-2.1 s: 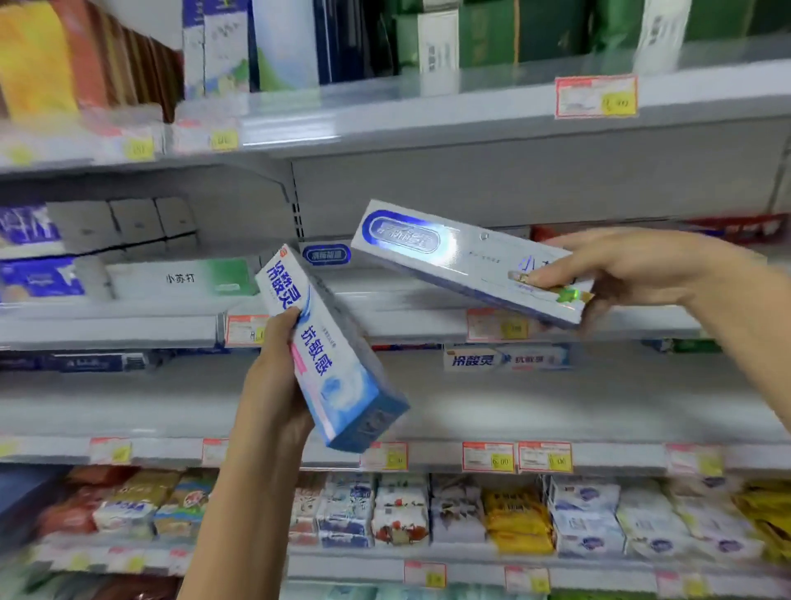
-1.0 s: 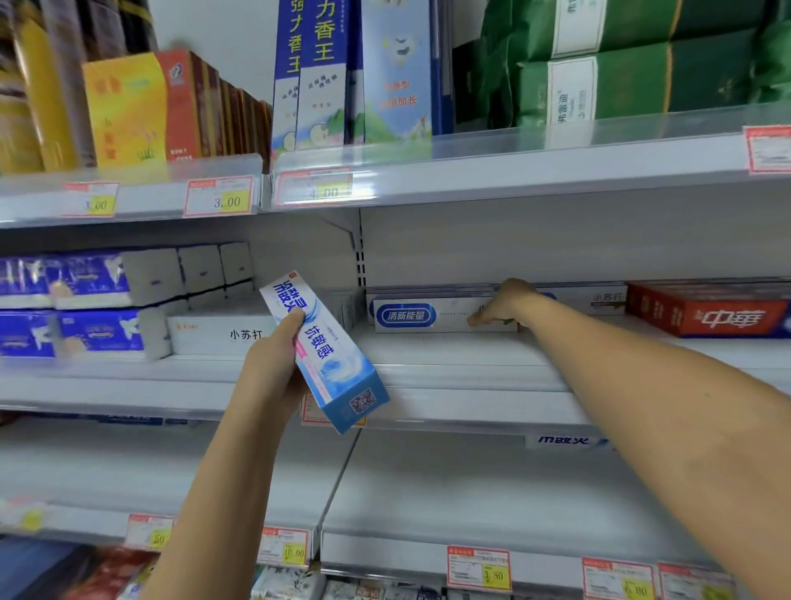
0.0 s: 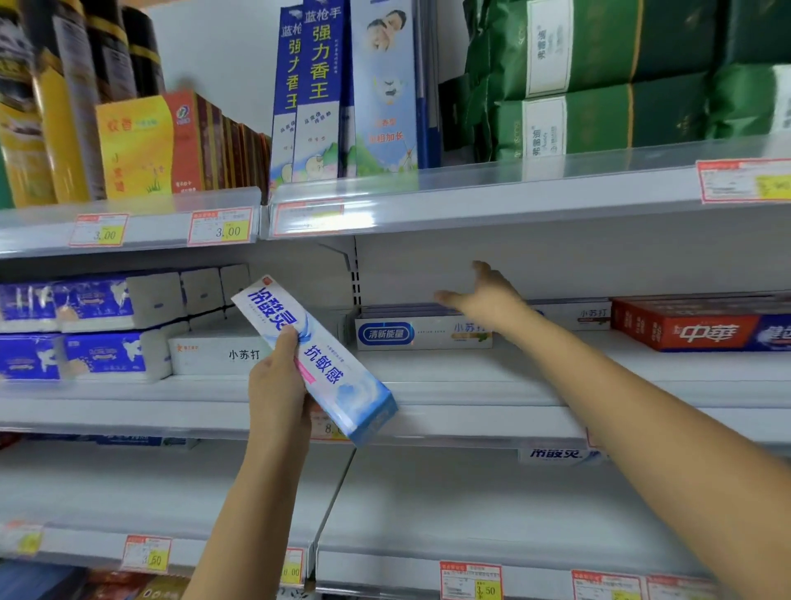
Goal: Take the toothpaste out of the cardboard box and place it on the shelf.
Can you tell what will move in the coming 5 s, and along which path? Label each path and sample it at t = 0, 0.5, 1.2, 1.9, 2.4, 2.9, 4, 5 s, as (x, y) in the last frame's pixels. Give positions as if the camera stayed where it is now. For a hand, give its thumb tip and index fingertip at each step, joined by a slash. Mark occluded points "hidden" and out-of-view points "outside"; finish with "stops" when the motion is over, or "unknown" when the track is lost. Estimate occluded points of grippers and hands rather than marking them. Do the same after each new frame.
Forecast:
white and blue sensitive toothpaste box: (315, 359) (445, 333) (639, 501) (596, 466) (605, 469) stops
left hand: (295, 328)/(311, 350) (435, 312)/(452, 312) (579, 497)/(551, 474) (541, 476)/(535, 475) (546, 494)/(537, 494) outside outside outside
right hand: (432, 290)/(470, 268) (503, 393)/(495, 368) (716, 540)/(709, 481) (668, 481)/(669, 477) (678, 483)/(679, 477) outside outside outside

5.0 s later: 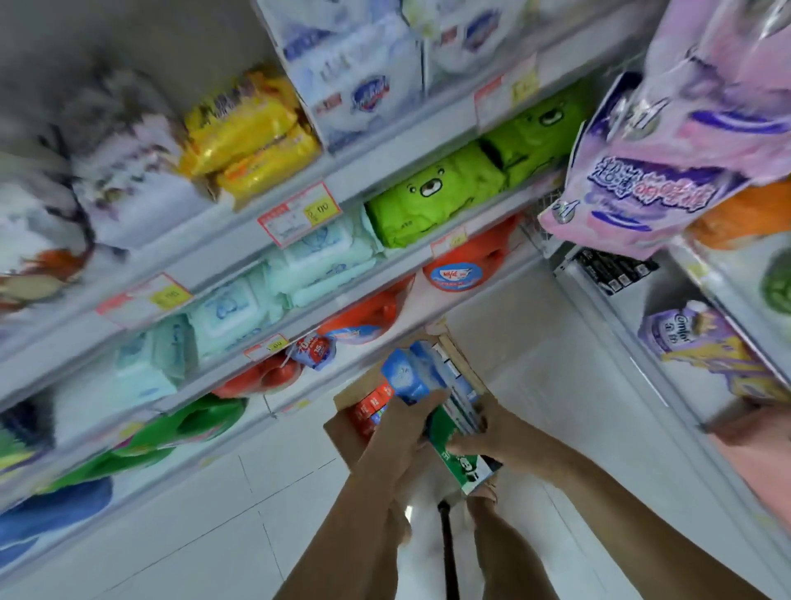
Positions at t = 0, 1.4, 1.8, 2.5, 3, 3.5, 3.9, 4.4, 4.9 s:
green and blue Darlie toothpaste boxes: (442, 414) (653, 196) outside hidden outside outside outside outside outside
left hand: (447, 394)/(444, 391) outside/(642, 151) unknown
right hand: (437, 451)/(459, 421) outside/(696, 192) unknown

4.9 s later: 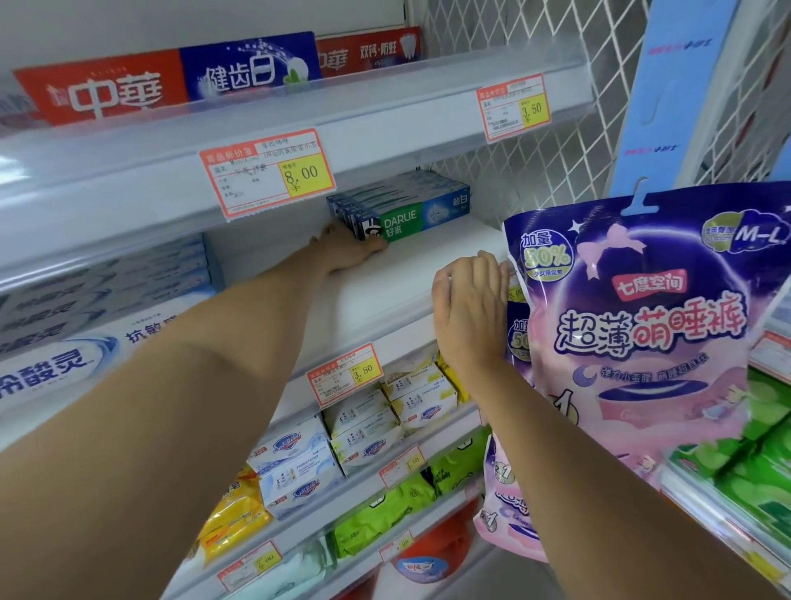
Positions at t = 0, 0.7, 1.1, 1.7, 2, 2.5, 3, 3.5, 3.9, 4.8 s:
green and blue Darlie toothpaste boxes: (413, 210) (386, 271) hidden hidden hidden hidden hidden hidden hidden hidden
left hand: (392, 239)/(354, 222) (334, 590)/outside outside outside outside outside outside outside outside outside
right hand: (449, 271)/(450, 282) (389, 571)/outside outside outside outside outside outside outside outside outside

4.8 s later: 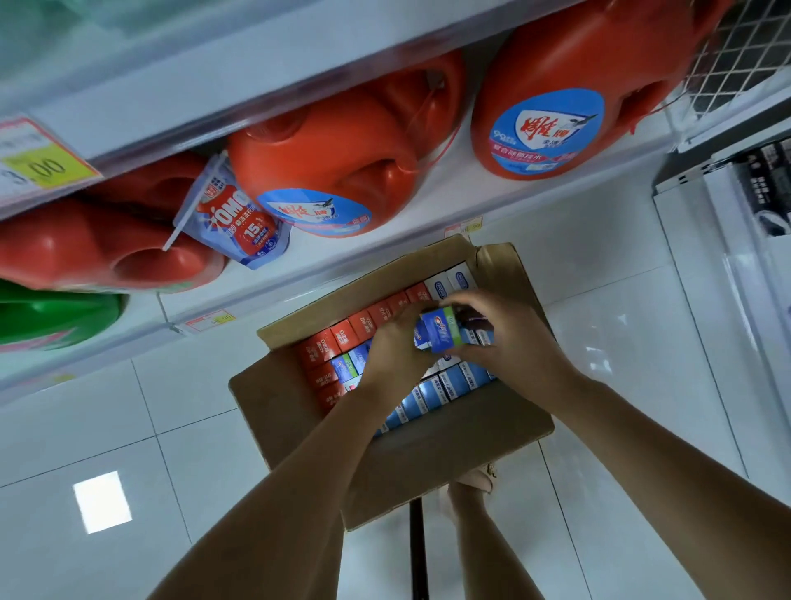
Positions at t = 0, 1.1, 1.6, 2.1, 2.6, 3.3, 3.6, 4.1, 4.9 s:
green and blue Crest toothpaste box: (440, 330) (295, 396) (391, 556) hidden hidden hidden hidden hidden hidden
green and blue Crest toothpaste box: hidden (445, 317) (466, 316) (745, 487) hidden hidden hidden hidden hidden
left hand: (443, 346)/(429, 320) (305, 333)/(341, 334) (392, 415)/(405, 420) (591, 355)/(626, 375) unknown
right hand: (444, 348)/(440, 303) (441, 319)/(467, 297) (460, 318)/(473, 287) outside/(780, 564) unknown

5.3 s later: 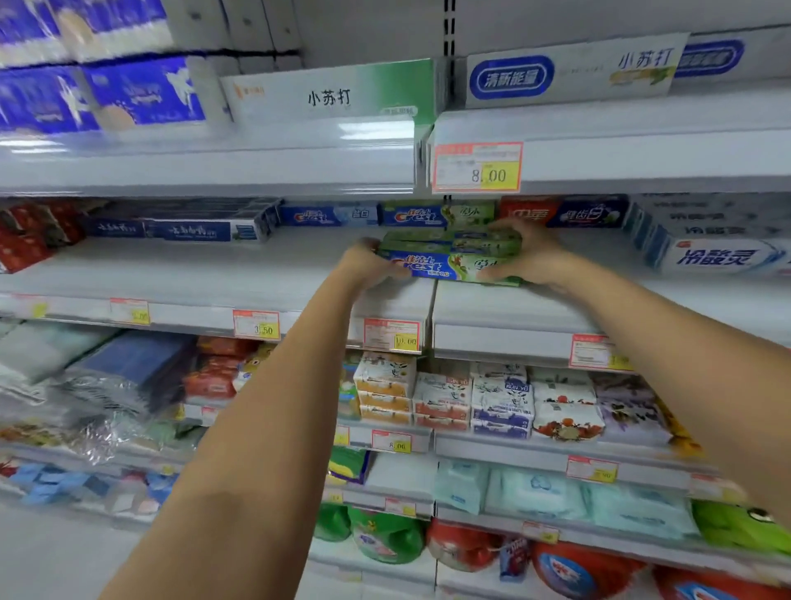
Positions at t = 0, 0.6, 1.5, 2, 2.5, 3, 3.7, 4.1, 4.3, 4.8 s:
green and blue Crest toothpaste box: (450, 241) (425, 218) (428, 215) (439, 213) stops
green and blue Crest toothpaste box: (450, 264) (426, 236) (428, 230) (438, 229) stops
left hand: (413, 277)/(396, 258) (393, 248)/(391, 248) (389, 235)/(381, 233) (455, 257)/(448, 258) outside outside outside outside outside outside
right hand: (478, 280)/(487, 231) (468, 235)/(463, 207) (465, 232)/(462, 203) (516, 261)/(530, 279) outside outside outside outside outside outside

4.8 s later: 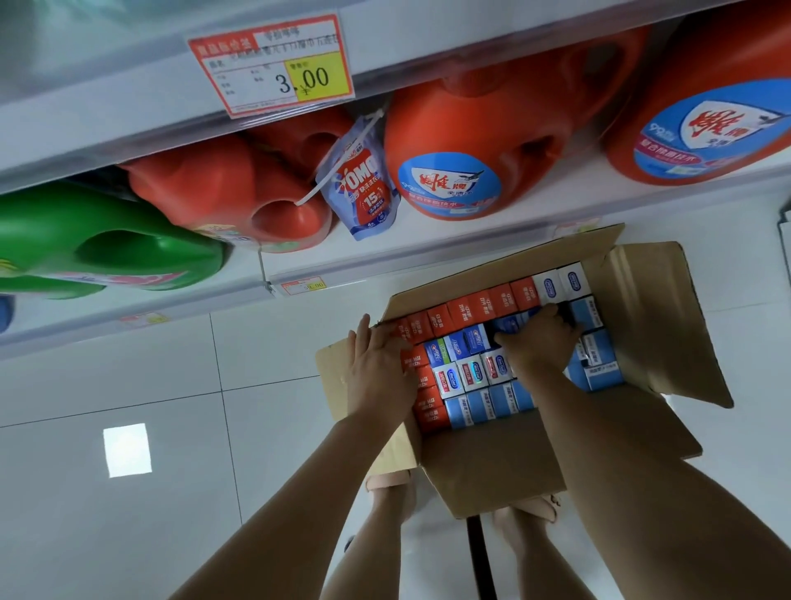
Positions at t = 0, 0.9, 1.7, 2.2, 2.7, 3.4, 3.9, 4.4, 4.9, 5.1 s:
blue Crest toothpaste box: (504, 327) outside hidden hidden hidden hidden hidden hidden hidden hidden
blue Crest toothpaste box: (524, 320) outside hidden hidden hidden hidden hidden hidden hidden hidden
left hand: (413, 355)/(414, 334) (667, 358)/(765, 410) unknown
right hand: (494, 335)/(540, 322) outside unknown

